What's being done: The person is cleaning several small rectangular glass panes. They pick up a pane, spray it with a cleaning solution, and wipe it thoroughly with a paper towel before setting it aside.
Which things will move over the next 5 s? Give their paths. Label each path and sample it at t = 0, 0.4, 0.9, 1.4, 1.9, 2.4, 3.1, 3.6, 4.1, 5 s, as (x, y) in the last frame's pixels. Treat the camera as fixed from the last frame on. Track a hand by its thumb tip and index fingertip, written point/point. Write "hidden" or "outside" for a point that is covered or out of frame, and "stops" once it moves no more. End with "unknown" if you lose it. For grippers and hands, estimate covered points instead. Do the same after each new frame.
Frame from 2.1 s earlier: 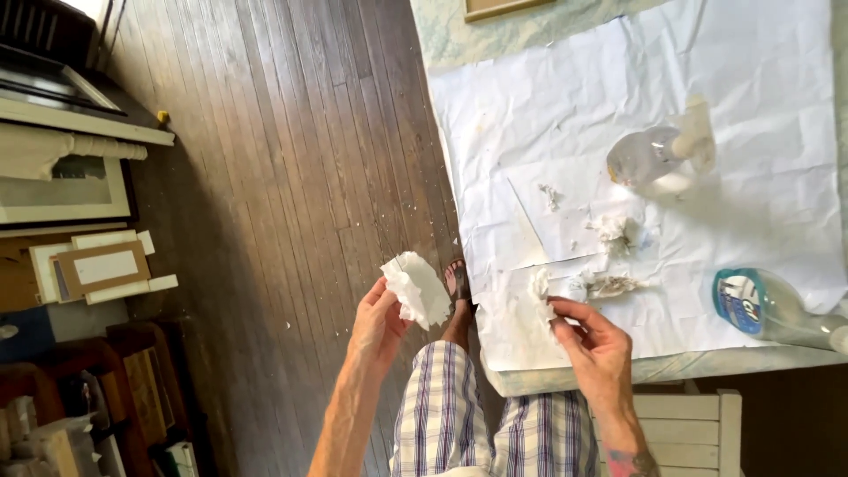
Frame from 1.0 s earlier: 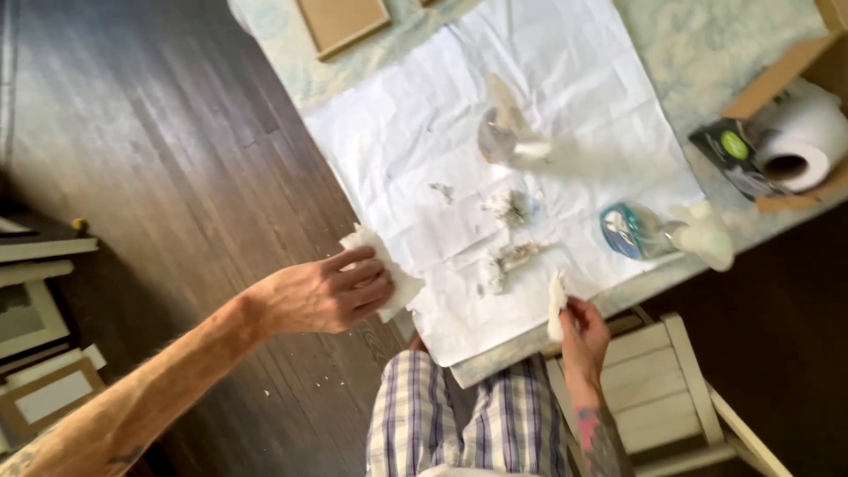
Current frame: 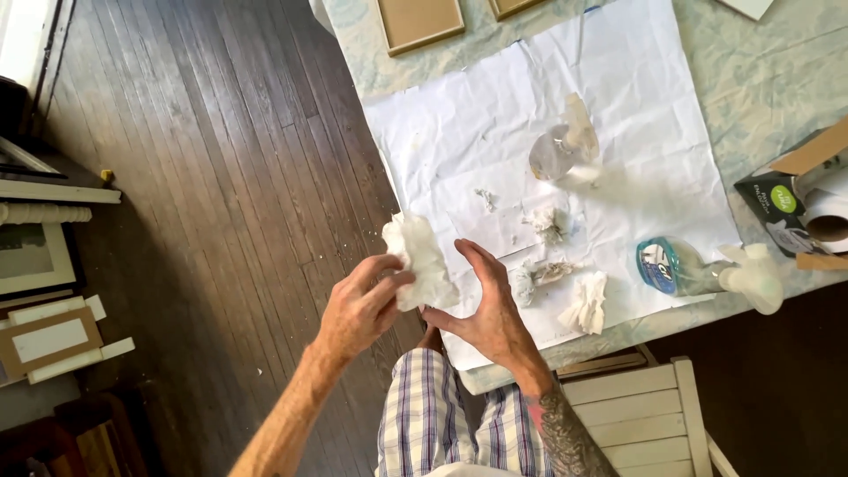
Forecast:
large white paper towel: (420, 262) (383, 277) (329, 233) (433, 291) (418, 297) (406, 298) (381, 315) (375, 315) stops
blue-labelled Cif spray bottle: (698, 272) (698, 272) (698, 272) (698, 272) (698, 272) (698, 272) (641, 324) (520, 363) (631, 367) (716, 249)
clear rectangular glass pane: (447, 269) (442, 264) (449, 257) (451, 259) (435, 272) (417, 270) (407, 301) (399, 299) (395, 291) (393, 286)
left hand: (397, 288)/(410, 277) (378, 297)/(371, 276) (329, 254)/(325, 242) (436, 311)/(419, 292) (412, 302)/(412, 285) (391, 301)/(392, 286) (360, 318)/(369, 298) (342, 320)/(361, 303) (341, 320)/(359, 304) (332, 307)/(362, 296)
right hand: (423, 320)/(459, 245) (429, 319)/(458, 251) (446, 312)/(472, 254) (455, 307)/(475, 256) (426, 322)/(457, 263) (681, 332)/(732, 324) (614, 316)/(602, 297) (484, 374)/(485, 358) (598, 373)/(596, 356) (667, 296)/(686, 288)

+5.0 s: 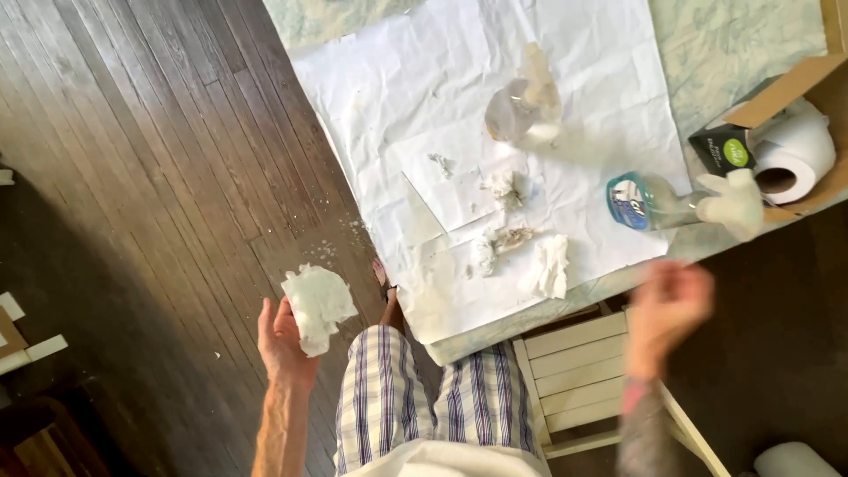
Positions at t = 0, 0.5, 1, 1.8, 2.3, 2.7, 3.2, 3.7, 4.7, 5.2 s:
large white paper towel: (318, 305) (314, 301) (315, 298) (296, 327) (308, 293) (289, 317) (298, 317) (310, 296) stops
crumpled damp paper wad: (484, 254) (482, 256) (406, 176) (258, 262) (395, 173) (242, 265) (280, 264) (406, 213) (260, 352) (355, 269)
clear rectangular glass pane: (338, 272) (331, 268) (333, 265) (332, 269) (328, 259) (328, 256) (334, 256) (339, 262) stops
left hand: (267, 302)/(304, 285) (258, 295)/(300, 286) (266, 296)/(306, 283) (240, 302)/(296, 279) (236, 305)/(296, 275) (232, 302)/(288, 270) (235, 304)/(292, 275) (236, 303)/(296, 275) (234, 307)/(301, 283) (229, 306)/(300, 277)
right hand: (621, 261)/(639, 252) (478, 254)/(483, 248) (408, 186)/(402, 177) (280, 273)/(260, 261) (395, 186)/(385, 173) (265, 265)/(250, 253) (303, 276)/(286, 262) (407, 234)/(398, 221) (293, 354)/(280, 338) (365, 288)/(353, 276)

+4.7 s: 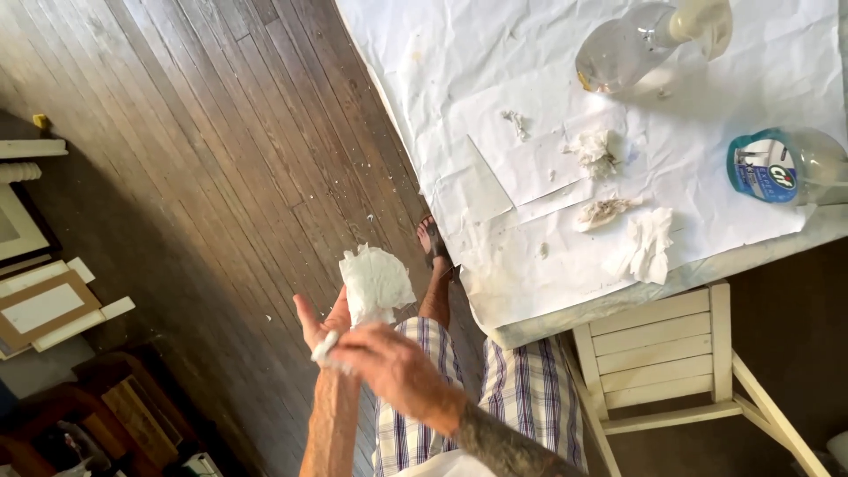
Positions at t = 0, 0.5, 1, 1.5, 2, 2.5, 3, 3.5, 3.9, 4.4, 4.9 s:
small white paper towel: (645, 245) (645, 245) (645, 245) (645, 245) (645, 245) (645, 245) (645, 245) (645, 245) (645, 245) (551, 250) (334, 303)
crumpled damp paper wad: (326, 348) (420, 254) (501, 180) (337, 331) (462, 141) (451, 170) (329, 306) (312, 364) (553, 178) (542, 185) (542, 185)
right hand: (361, 350)/(347, 335) (433, 275)/(421, 263) (510, 190)/(497, 183) (375, 321)/(354, 314) (465, 152)/(451, 139) (450, 198)/(438, 188) (395, 296)/(362, 288) (350, 355)/(333, 354) (570, 202)/(567, 184) (549, 234)/(545, 217) (368, 308)/(349, 301)

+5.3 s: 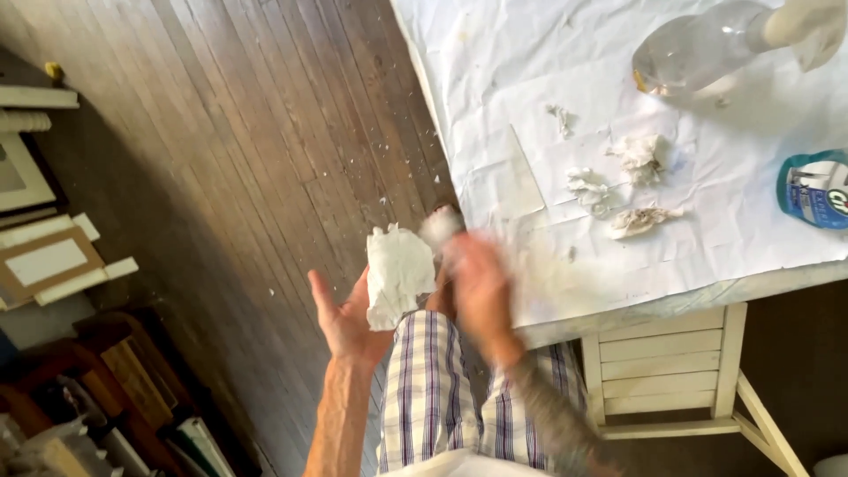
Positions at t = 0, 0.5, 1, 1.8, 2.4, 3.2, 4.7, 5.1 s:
large white paper towel: (399, 273) (396, 277) (393, 278) (395, 274) (386, 290) (390, 280) (380, 281) (377, 300)
small white paper towel: (443, 228) (439, 224) (435, 193) (462, 156) (394, 218) (412, 174) (422, 170) (344, 223)
clear rectangular glass pane: (432, 241) (429, 244) (427, 245) (429, 242) (395, 251) (412, 237) (403, 239) (394, 239)
left hand: (305, 275)/(388, 248) (298, 276)/(384, 250) (302, 279)/(379, 250) (301, 281)/(378, 248) (352, 284)/(366, 272) (380, 283)/(386, 273) (367, 281)/(372, 267) (371, 282)/(374, 265)
right hand: (457, 257)/(446, 247) (451, 254)/(444, 243) (457, 227)/(447, 206) (469, 196)/(453, 172) (414, 254)/(413, 234) (429, 208)/(417, 192) (445, 205)/(441, 181) (390, 225)/(378, 207)

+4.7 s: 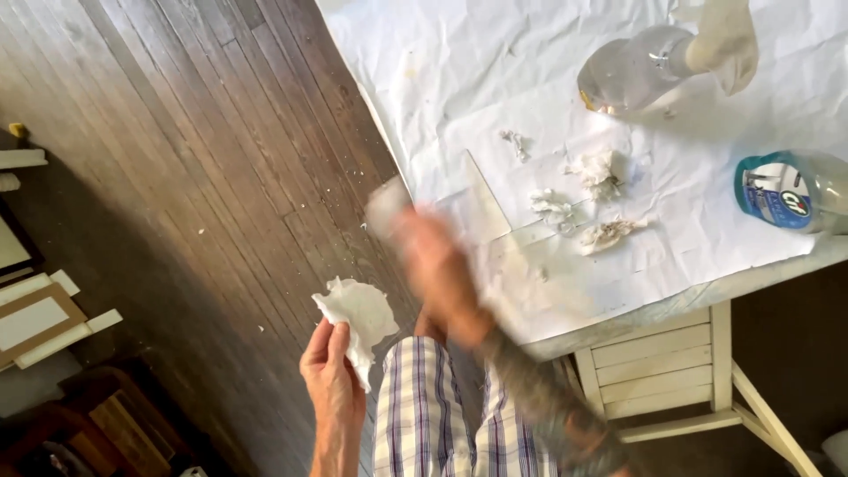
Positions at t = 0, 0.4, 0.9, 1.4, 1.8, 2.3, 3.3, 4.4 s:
large white paper towel: (358, 322) (357, 342) (358, 317) (353, 339) (354, 338) (363, 322) (363, 334) (354, 332)
small white paper towel: (387, 208) (312, 272) (473, 158) (339, 276) (361, 298) (434, 249) (400, 266) (401, 271)
clear rectangular glass pane: (378, 276) (368, 278) (373, 271) (371, 276) (378, 280) (388, 280) (389, 290) (381, 290)
left hand: (344, 325)/(349, 308) (348, 325)/(351, 306) (346, 327)/(347, 307) (346, 327)/(348, 308) (344, 328)/(346, 305) (341, 333)/(345, 309) (348, 344)/(353, 315) (343, 343)/(345, 326)
right hand: (414, 240)/(407, 216) (360, 266)/(345, 251) (458, 201)/(450, 186) (391, 281)/(370, 261) (405, 304)/(390, 283) (428, 256)/(422, 258) (403, 264)/(402, 265) (438, 285)/(423, 276)

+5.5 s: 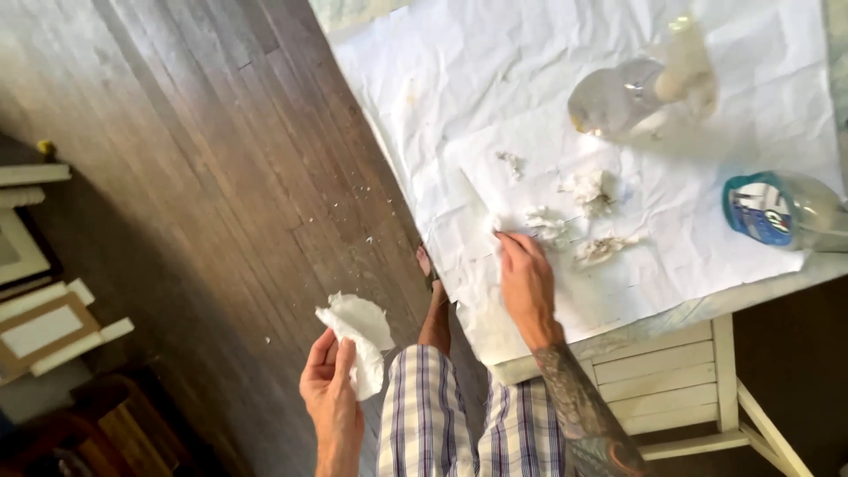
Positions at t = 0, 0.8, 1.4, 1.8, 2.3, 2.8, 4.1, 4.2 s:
large white paper towel: (358, 335) (357, 335) (355, 334) (357, 339) (358, 334) (359, 333) outside outside
small white paper towel: (494, 227) (482, 194) (406, 208) (445, 182) (389, 218) (388, 267) outside outside
clear rectangular glass pane: (378, 293) (370, 287) (366, 288) (367, 292) (372, 288) (375, 289) outside outside
left hand: (347, 342)/(340, 325) (345, 339)/(335, 325) (355, 333)/(351, 320) (361, 337)/(356, 328) (359, 331)/(350, 341) (361, 330)/(356, 327) outside outside
right hand: (500, 246)/(494, 226) (492, 220)/(486, 202) (417, 236)/(402, 225) (441, 218)/(428, 202) (418, 242)/(408, 224) (419, 282)/(402, 271) outside outside

